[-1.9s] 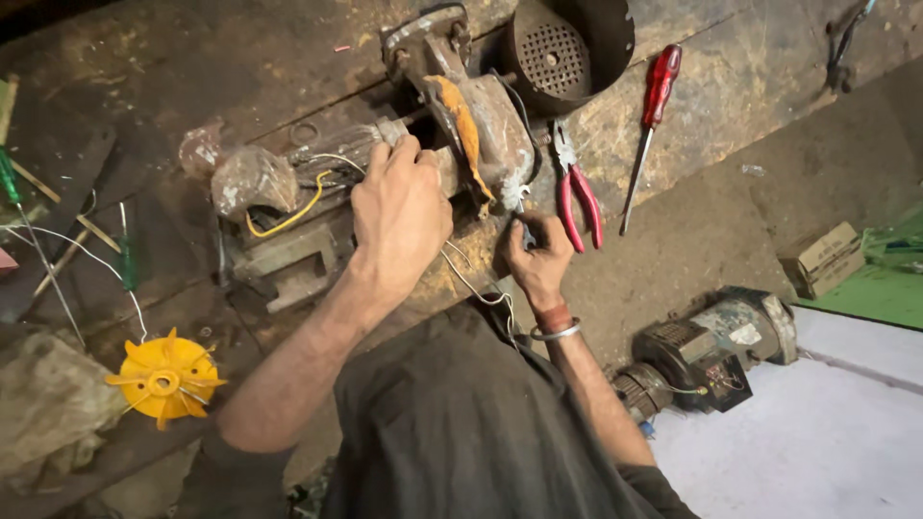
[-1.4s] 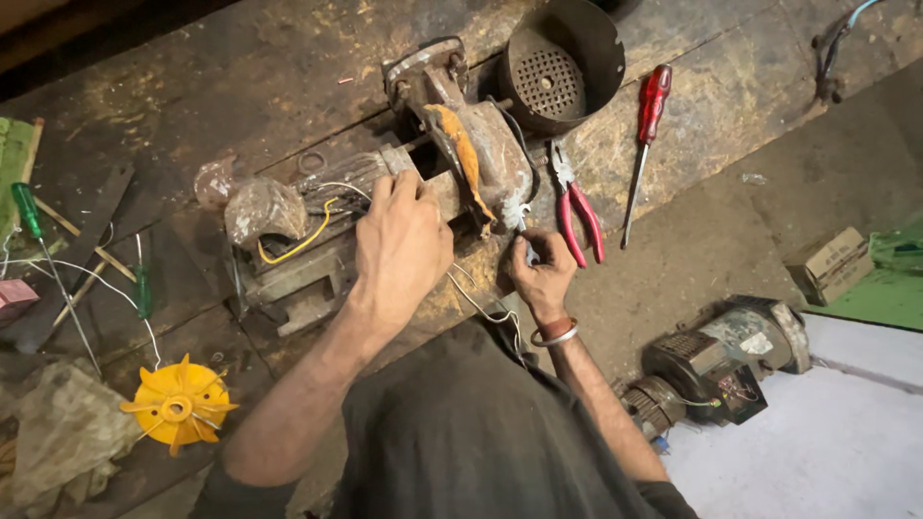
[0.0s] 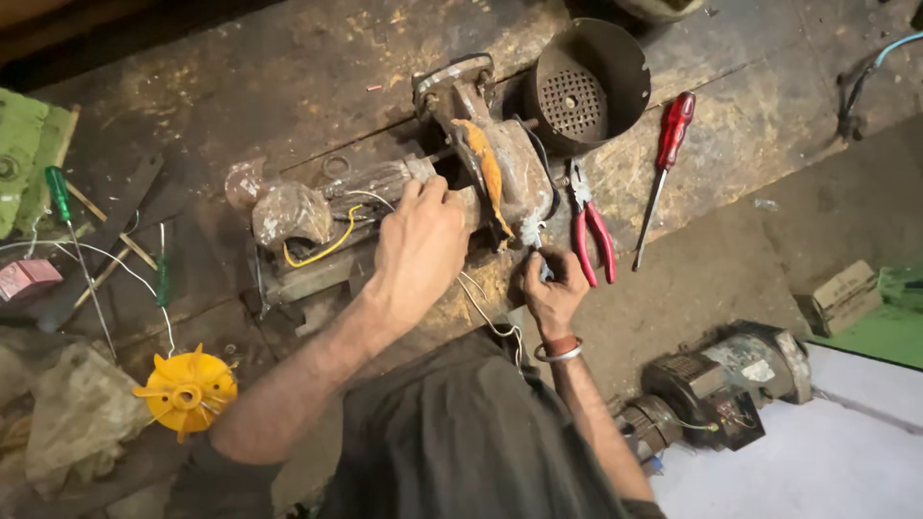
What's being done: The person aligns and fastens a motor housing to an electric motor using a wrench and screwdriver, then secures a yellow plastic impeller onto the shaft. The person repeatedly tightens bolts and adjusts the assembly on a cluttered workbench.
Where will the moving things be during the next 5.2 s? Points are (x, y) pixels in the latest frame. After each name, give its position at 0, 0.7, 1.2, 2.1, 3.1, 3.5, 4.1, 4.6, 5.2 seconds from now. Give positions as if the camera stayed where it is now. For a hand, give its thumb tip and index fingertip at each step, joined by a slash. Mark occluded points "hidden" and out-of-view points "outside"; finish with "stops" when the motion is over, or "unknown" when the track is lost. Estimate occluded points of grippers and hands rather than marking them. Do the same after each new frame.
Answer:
silver open-end wrench: (542, 267) (544, 271) (557, 244) hidden hidden hidden hidden hidden hidden
left hand: (462, 228)/(455, 211) (452, 240)/(449, 228) (475, 234)/(453, 207) (398, 321)/(383, 317) (362, 295)/(346, 292) stops
right hand: (536, 250)/(543, 247) (536, 252)/(543, 248) (543, 231)/(551, 225) (460, 238)/(447, 222) (456, 221)/(443, 210) (452, 221)/(450, 220) (461, 230)/(459, 225) (461, 223)/(450, 208) (460, 224)/(447, 208)

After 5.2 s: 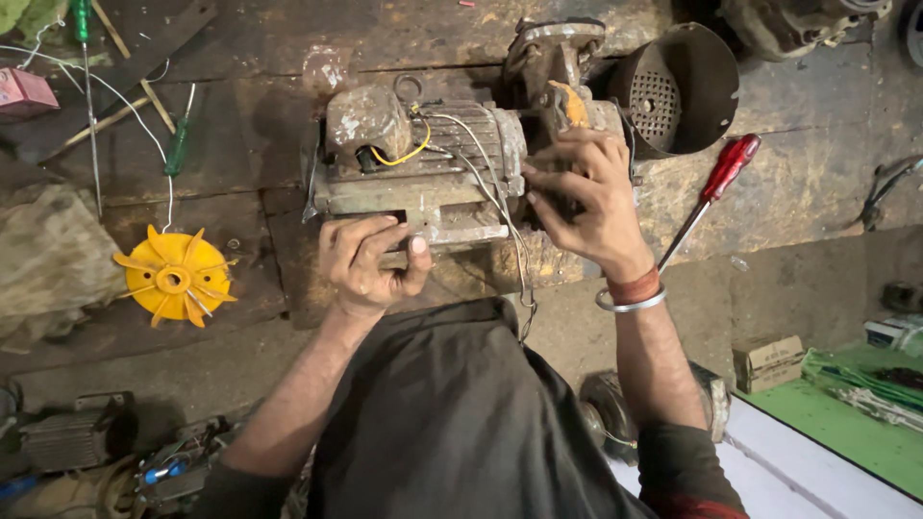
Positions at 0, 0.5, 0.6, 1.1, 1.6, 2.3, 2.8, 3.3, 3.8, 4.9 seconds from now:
silver open-end wrench: hidden hidden hidden hidden (597, 231) (592, 242) (561, 291) (537, 289) hidden hidden
left hand: (417, 239)/(403, 231) (417, 241)/(402, 230) (416, 242)/(402, 231) (425, 251)/(407, 243) (406, 298)/(418, 336) (255, 268)/(251, 254) (351, 269)/(343, 249) (518, 324)/(508, 281) (476, 270)/(464, 263) (290, 236)/(287, 226)
right hand: (534, 198)/(530, 178) (533, 205)/(541, 168) (534, 197)/(533, 183) (564, 186)/(570, 177) (523, 314)/(536, 303) (578, 259)/(595, 249) (532, 316)/(530, 313) (530, 298)/(530, 288) (493, 267)/(500, 243) (499, 235)/(499, 245)

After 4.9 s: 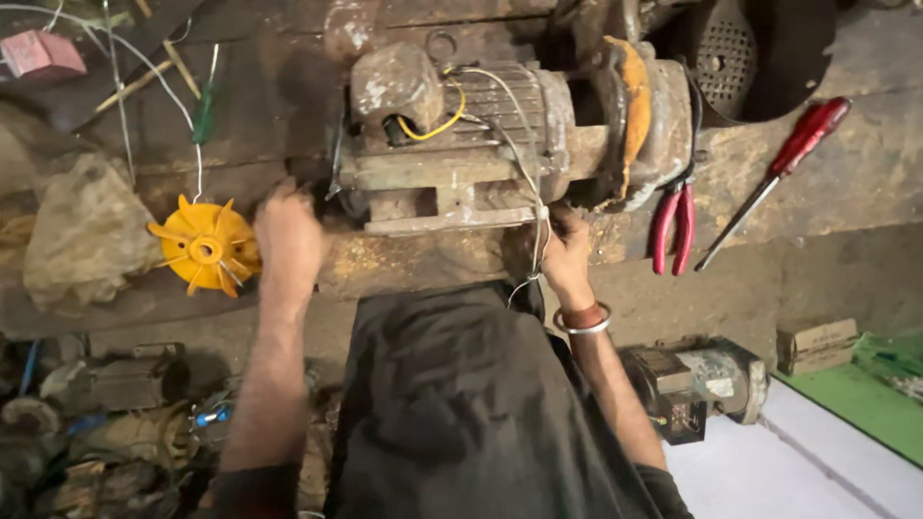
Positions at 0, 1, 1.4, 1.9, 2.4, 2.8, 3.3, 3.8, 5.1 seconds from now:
electric motor with pump housing: (512, 137) (512, 137) (512, 137) (512, 137) (512, 137) (512, 137) (512, 137) (512, 137) (508, 180)
left hand: (315, 210)/(312, 198) (462, 225)/(521, 118) (453, 242)/(511, 122) (466, 253)/(514, 136) (460, 254)/(509, 137) (463, 249)/(510, 133) (461, 251)/(505, 138) (497, 239)/(511, 182) (394, 194)/(381, 192)
right hand: (533, 213)/(533, 223) (535, 207)/(532, 216) (531, 211)/(526, 219) (533, 229)/(534, 221) (518, 230)/(504, 226) (525, 231)/(510, 229) (523, 222)/(521, 215) (672, 233)/(694, 196) (650, 176)/(642, 188)

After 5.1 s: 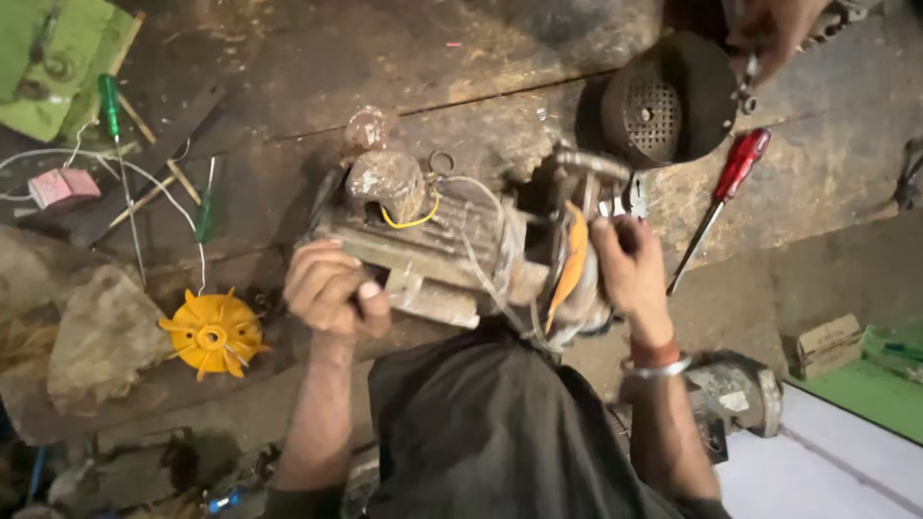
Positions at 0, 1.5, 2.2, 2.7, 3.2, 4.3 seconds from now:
electric motor with pump housing: (476, 245) (499, 228) (512, 236) (565, 193) (542, 175) (482, 255)
left hand: (373, 279)/(362, 277) (624, 368)/(531, 311) (532, 319)/(575, 283) (620, 337)/(581, 283) (556, 318)/(504, 276) (669, 386)/(602, 332)
right hand: (600, 225)/(597, 235) (640, 178)/(628, 136) (655, 199)/(659, 178) (726, 225)/(735, 206) (693, 237)/(726, 218) (698, 279)/(627, 243)

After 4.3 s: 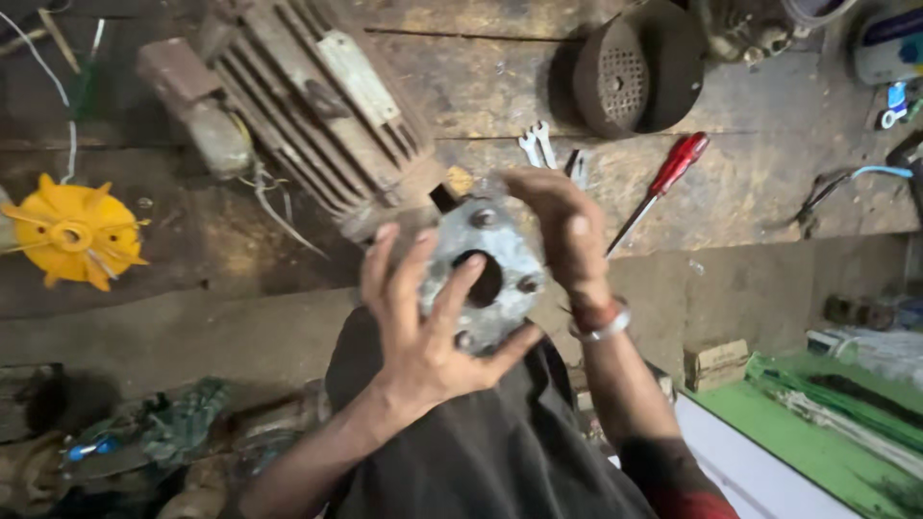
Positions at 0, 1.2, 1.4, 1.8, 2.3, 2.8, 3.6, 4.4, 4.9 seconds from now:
electric motor with pump housing: (368, 166) (247, 196) (239, 195) (256, 188) (292, 176) (288, 161) (400, 188) (339, 116) (349, 132)
silver open-end wrench: (532, 151) (538, 158) (519, 158) (509, 178) (468, 38) hidden hidden (496, 79) (496, 79)
left hand: (537, 332)/(473, 256) (163, 391)/(141, 368) (219, 435)/(148, 415) (297, 388)/(176, 408) (322, 308)/(235, 347) (342, 252)/(259, 287) (384, 295)/(331, 300) (318, 214)/(269, 211) (413, 244)/(376, 233)
right hand: (583, 225)/(525, 185) (537, 191)/(542, 177) (531, 207)/(529, 188) (511, 186)/(516, 177) (462, 46)/(474, 27) outside (549, 18)/(494, 16) outside outside

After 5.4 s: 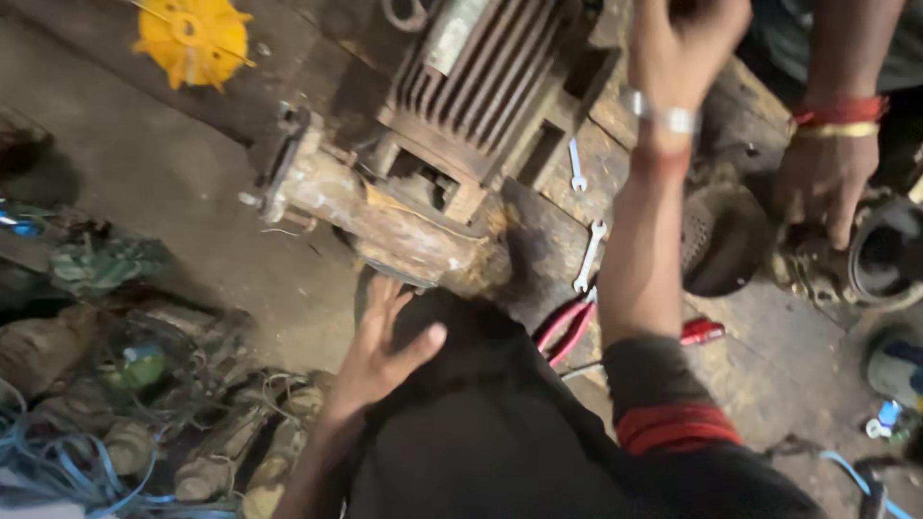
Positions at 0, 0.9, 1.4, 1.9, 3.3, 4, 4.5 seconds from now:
silver open-end wrench: (575, 163) (575, 163) (561, 169) (563, 190) (512, 218) (542, 193) (532, 238)
silver open-end wrench: (590, 257) (563, 263) (580, 261) stops
left hand: (441, 333)/(410, 254) (472, 215)/(512, 100) (468, 222)/(511, 105) (474, 217)/(517, 105) (477, 208)/(518, 104) (478, 210)/(518, 109) (474, 204)/(513, 112)
right hand: outside (550, 278)/(570, 269) (550, 183)/(563, 183) (557, 200)/(567, 198) (495, 216)/(496, 216) (508, 204)/(514, 200) (514, 243)/(504, 224)

